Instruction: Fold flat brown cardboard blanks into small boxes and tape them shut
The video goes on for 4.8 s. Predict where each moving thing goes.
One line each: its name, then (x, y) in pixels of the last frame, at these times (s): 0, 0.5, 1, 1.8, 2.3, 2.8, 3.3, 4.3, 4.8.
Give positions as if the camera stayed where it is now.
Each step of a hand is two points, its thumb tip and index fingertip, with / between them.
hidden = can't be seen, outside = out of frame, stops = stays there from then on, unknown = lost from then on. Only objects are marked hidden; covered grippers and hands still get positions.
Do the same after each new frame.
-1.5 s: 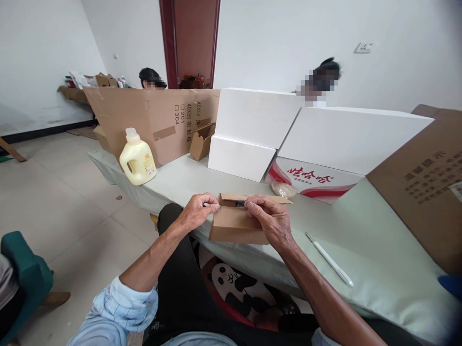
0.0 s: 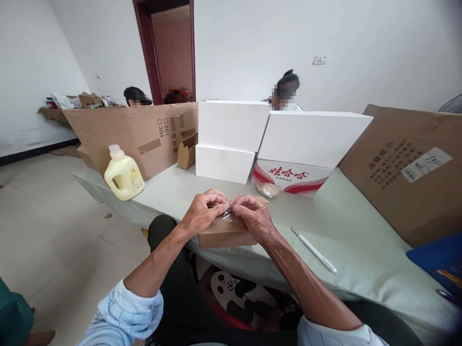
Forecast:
small brown cardboard box: (227, 229) (230, 227) (234, 221) (241, 212) (243, 211) (238, 214) (232, 224) stops
strip of clear tape: (227, 211) (232, 208) (286, 194) (270, 191) hidden hidden hidden hidden hidden
left hand: (231, 205)/(228, 211) (226, 224)/(228, 204) (212, 240)/(223, 211) (212, 237)/(225, 211) (212, 238)/(225, 210) (212, 241)/(214, 205) (204, 240)/(203, 216) (200, 254)/(214, 202) (196, 250)/(209, 207)
right hand: (232, 206)/(236, 208) (239, 203)/(243, 206) (286, 187)/(293, 191) (270, 189)/(274, 190) (270, 190)/(267, 189) (269, 190)/(274, 181) (259, 224)/(256, 215) (262, 240)/(246, 234) (259, 238)/(251, 217)

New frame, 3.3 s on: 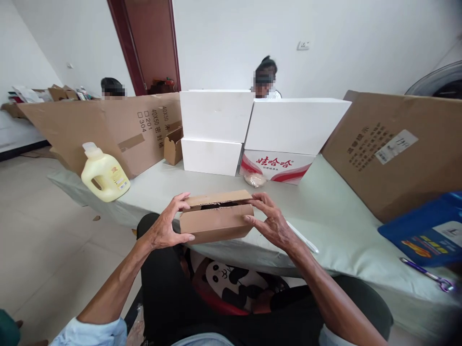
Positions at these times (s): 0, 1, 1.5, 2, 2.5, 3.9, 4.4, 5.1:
small brown cardboard box: (217, 217) (214, 218) (215, 219) (222, 216) (222, 212) (331, 172) (324, 170) (332, 167)
left hand: (192, 235)/(189, 211) (187, 249)/(200, 196) (183, 246)/(194, 202) (198, 211)/(174, 187) (200, 196)/(175, 180) (209, 223)/(208, 220) stops
right hand: (244, 215)/(242, 205) (248, 229)/(232, 226) (244, 228)/(236, 209) (255, 219)/(270, 201) (250, 232)/(258, 241) (321, 189)/(328, 190) (313, 185)/(320, 185) (319, 190)/(322, 194)

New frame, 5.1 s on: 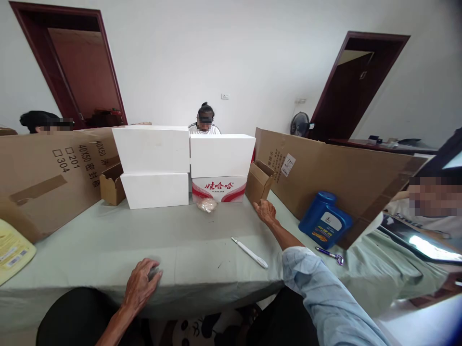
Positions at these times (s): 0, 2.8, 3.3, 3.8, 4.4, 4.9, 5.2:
small brown cardboard box: (113, 185) (118, 178) (101, 198) (137, 228) (191, 263) stops
left hand: (160, 269)/(161, 266) (127, 188)/(101, 172) (103, 219)/(64, 201) (123, 270)/(80, 237) (148, 319)/(123, 255) (141, 275)/(135, 234) (146, 316)/(151, 274)

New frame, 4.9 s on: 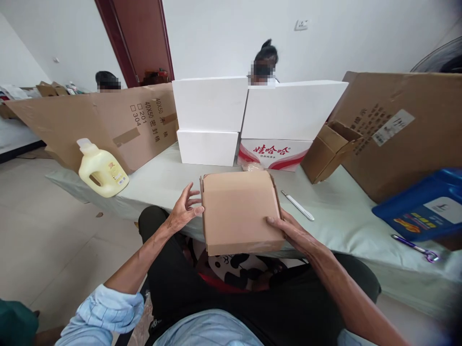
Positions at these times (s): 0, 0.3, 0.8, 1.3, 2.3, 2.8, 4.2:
small brown cardboard box: (240, 211) (241, 211) (233, 208) (225, 207) (224, 205) stops
strip of clear tape: hidden hidden (233, 209) (229, 189) (227, 188) (226, 190) (259, 168)
left hand: (203, 207)/(194, 181) (203, 235)/(212, 207) (202, 226)/(201, 183) (206, 216)/(203, 181) (207, 214)/(210, 187) (208, 212)/(213, 188) (198, 215)/(204, 192)
right hand: (266, 214)/(257, 203) (262, 205)/(256, 214) (269, 192)/(255, 204) (235, 199)/(233, 183) (233, 186)/(226, 187) (233, 189)/(228, 191) (263, 165)/(264, 168)

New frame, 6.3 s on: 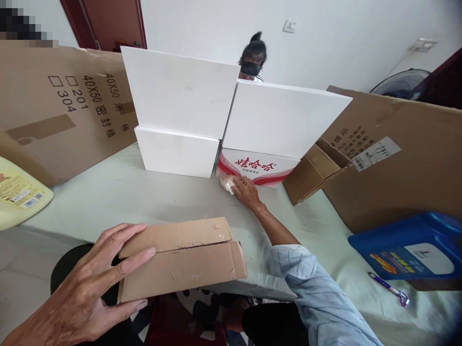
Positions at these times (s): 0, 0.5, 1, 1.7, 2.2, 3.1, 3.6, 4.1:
small brown cardboard box: (180, 258) (177, 286) outside hidden hidden outside outside hidden
left hand: (139, 277)/(155, 252) (141, 279)/(154, 245) (147, 282)/(145, 231) (126, 280)/(149, 248) (143, 295)/(155, 254) (147, 251)/(117, 223) (153, 238)/(122, 212) (159, 238)/(146, 206)
right hand: (233, 186)/(232, 180) (235, 189)/(237, 179) (223, 275)/(218, 244) (220, 319)/(224, 334) (210, 323)/(189, 306) (242, 278)/(268, 247) (236, 294)/(250, 306) (326, 311)/(329, 336)

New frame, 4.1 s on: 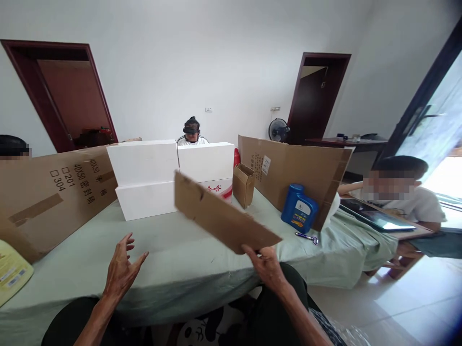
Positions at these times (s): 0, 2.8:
small brown cardboard box: (220, 218) (228, 189)
left hand: (146, 250)/(133, 234) outside
right hand: (244, 244)/(255, 262) (243, 228)/(243, 228)

